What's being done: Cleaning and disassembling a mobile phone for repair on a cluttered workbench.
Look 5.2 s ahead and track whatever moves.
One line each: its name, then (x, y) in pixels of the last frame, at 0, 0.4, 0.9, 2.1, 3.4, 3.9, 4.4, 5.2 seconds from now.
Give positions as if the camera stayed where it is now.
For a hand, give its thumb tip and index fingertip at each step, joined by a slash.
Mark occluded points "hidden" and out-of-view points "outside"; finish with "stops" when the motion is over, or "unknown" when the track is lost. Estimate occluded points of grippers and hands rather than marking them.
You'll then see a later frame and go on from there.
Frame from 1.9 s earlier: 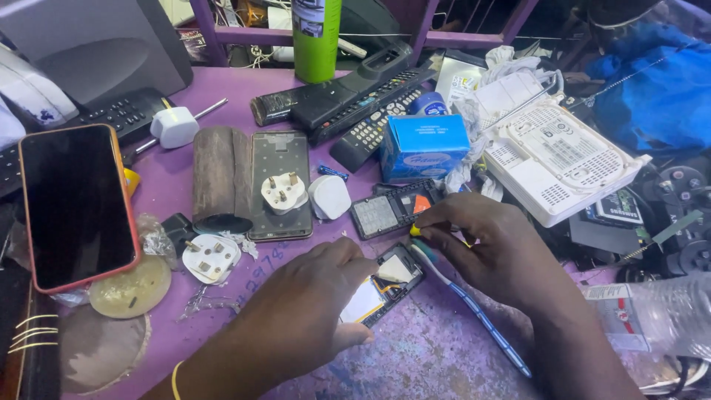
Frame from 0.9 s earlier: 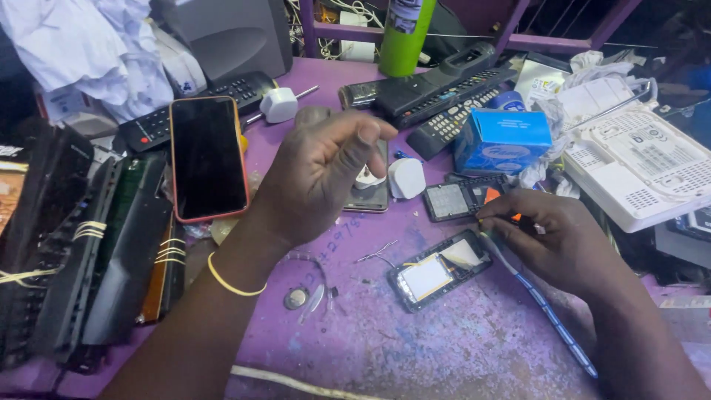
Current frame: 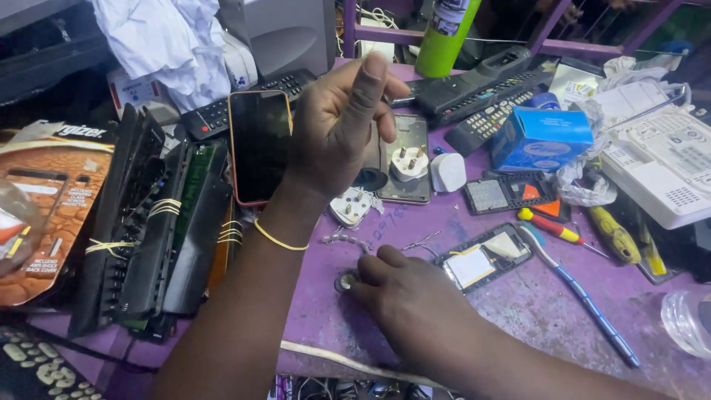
black phone housing: (483, 259) (483, 259) (483, 259) (483, 259) (483, 259) (483, 259) (498, 253) (501, 254)
phone circuit board with screen: (471, 266) (471, 266) (471, 266) (471, 266) (471, 266) (471, 266) (486, 260) (494, 266)
left hand: (373, 69)/(405, 102) (378, 68)/(409, 100) (380, 69)/(408, 104) (362, 257)/(377, 234) (325, 262)/(340, 262) (324, 265)/(344, 247) (497, 305)/(488, 224) (508, 278)/(504, 214)
right hand: (371, 318)/(362, 301) (338, 300)/(352, 303) (333, 308)/(348, 305) (632, 326)/(634, 301) (604, 315)/(589, 310) (601, 299)/(587, 265) (600, 311)/(612, 309) (589, 261)/(580, 254)

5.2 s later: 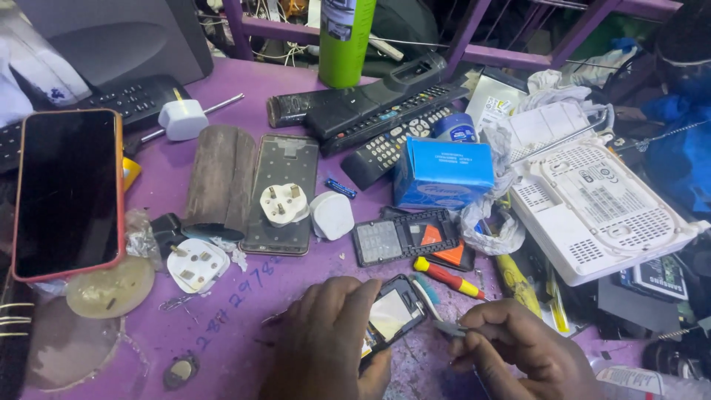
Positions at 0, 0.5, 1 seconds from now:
black phone housing: (383, 319) (368, 324) (323, 283)
phone circuit board with screen: (372, 336) (356, 355) (323, 316)
small metal blade: (449, 328) (423, 297) (427, 304)
left hand: (382, 356)/(377, 281) (365, 318)/(362, 265) (300, 267)/(324, 231)
right hand: (469, 339)/(461, 329) (438, 333)/(441, 319) (457, 330)/(458, 326)

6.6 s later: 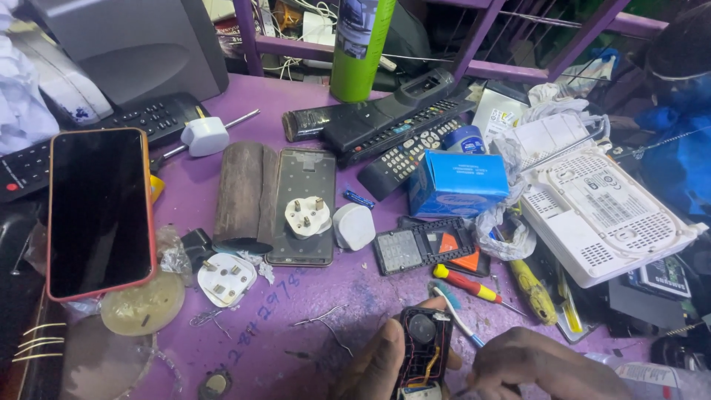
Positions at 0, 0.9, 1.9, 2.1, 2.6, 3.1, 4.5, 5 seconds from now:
black phone housing: (420, 364) (403, 354) (378, 341) (385, 345) (403, 367) stops
phone circuit board with screen: (421, 392) (405, 387) (393, 374) (425, 361) (433, 339) (434, 339) (448, 337) (448, 336)
left hand: (387, 324)/(436, 303) (374, 321)/(435, 345) (337, 304)/(407, 316) (352, 307)/(412, 324) (379, 318)/(437, 328) (383, 317)/(444, 335) (389, 316)/(444, 325) (387, 316)/(442, 320)
right hand: outside/(473, 391) (482, 365)/(478, 348) (413, 392)/(396, 351) (453, 392)/(435, 345) (463, 323)/(443, 311) (460, 312)/(439, 314) (471, 305)/(445, 303) (471, 304)/(444, 300)

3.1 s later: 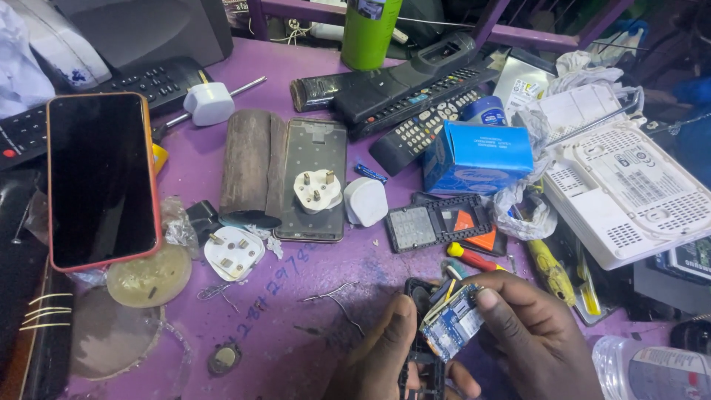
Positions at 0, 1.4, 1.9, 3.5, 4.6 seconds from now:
phone circuit board with screen: (452, 322) (466, 320) (466, 318) (473, 307) (454, 312)
left hand: (401, 299)/(463, 318) (408, 298)/(465, 309) (406, 297)/(462, 303) (396, 298)/(448, 303) unknown
right hand: (481, 295)/(457, 296) (492, 288)/(464, 285) (492, 287)/(462, 282) (506, 280)/(472, 273) (489, 293)/(463, 286)

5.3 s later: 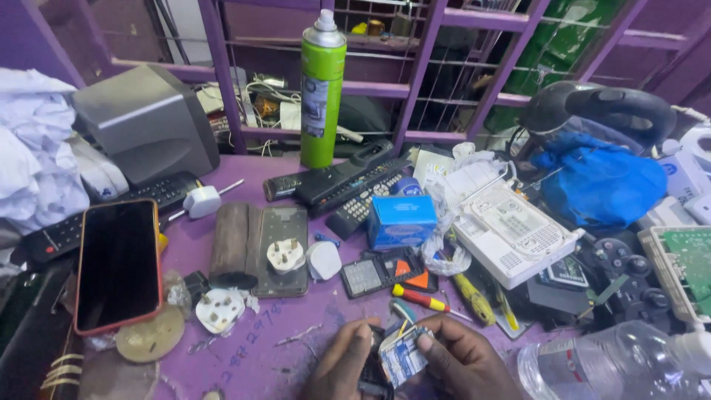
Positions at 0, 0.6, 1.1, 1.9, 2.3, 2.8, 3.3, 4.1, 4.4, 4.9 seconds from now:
black phone housing: (375, 361) (344, 392) (349, 353) (346, 348) (343, 345) (344, 346) (352, 353) (357, 335) (363, 330) (368, 332)
phone circuit board with screen: (404, 356) (385, 370) (381, 364) (385, 360) (384, 358) (382, 357) (386, 353) (377, 357) (367, 368) (370, 370)
left hand: (363, 321)/(385, 324) (344, 388)/(354, 322) (343, 372)/(352, 311) (345, 360)/(354, 308) (346, 357)/(351, 306) (345, 352)/(347, 299) (347, 349)/(362, 290) (355, 345)/(370, 307) (351, 351)/(369, 305) (350, 359)/(373, 313)
right hand: (418, 340)/(406, 339) (402, 363)/(391, 366) (394, 369)/(386, 359) (399, 370)/(392, 348) (399, 371)/(391, 344) (397, 373)/(392, 342) (397, 374)/(392, 349) (388, 391)/(381, 354) (375, 382)/(405, 391) (380, 391)/(382, 342)

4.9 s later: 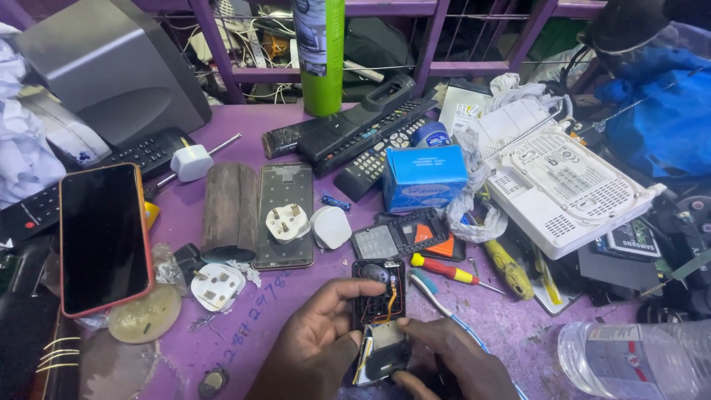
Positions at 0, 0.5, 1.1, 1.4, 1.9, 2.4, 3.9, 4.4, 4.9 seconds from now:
black phone housing: (379, 311) (381, 313) (375, 313) (380, 322) (386, 336) (382, 340) (380, 342) (371, 335) (374, 339)
phone circuit board with screen: (381, 352) (384, 355) (383, 355) (384, 369) (391, 377) (396, 379) (386, 368) stops
left hand: (357, 343)/(385, 289) (363, 344)/(388, 294) (361, 346)/(382, 290) (361, 358)/(391, 300) (358, 368)/(401, 312) (379, 358)/(403, 319) (363, 341)/(395, 304) (355, 344)/(374, 293) (356, 346)/(381, 294)
right hand: (393, 374)/(396, 322) (397, 369)/(395, 325) (416, 367)/(410, 331) (434, 364)/(417, 323) (434, 342)/(432, 322) (433, 334)/(432, 327) (421, 354)/(423, 315) (390, 396)/(388, 335) (398, 397)/(388, 340)

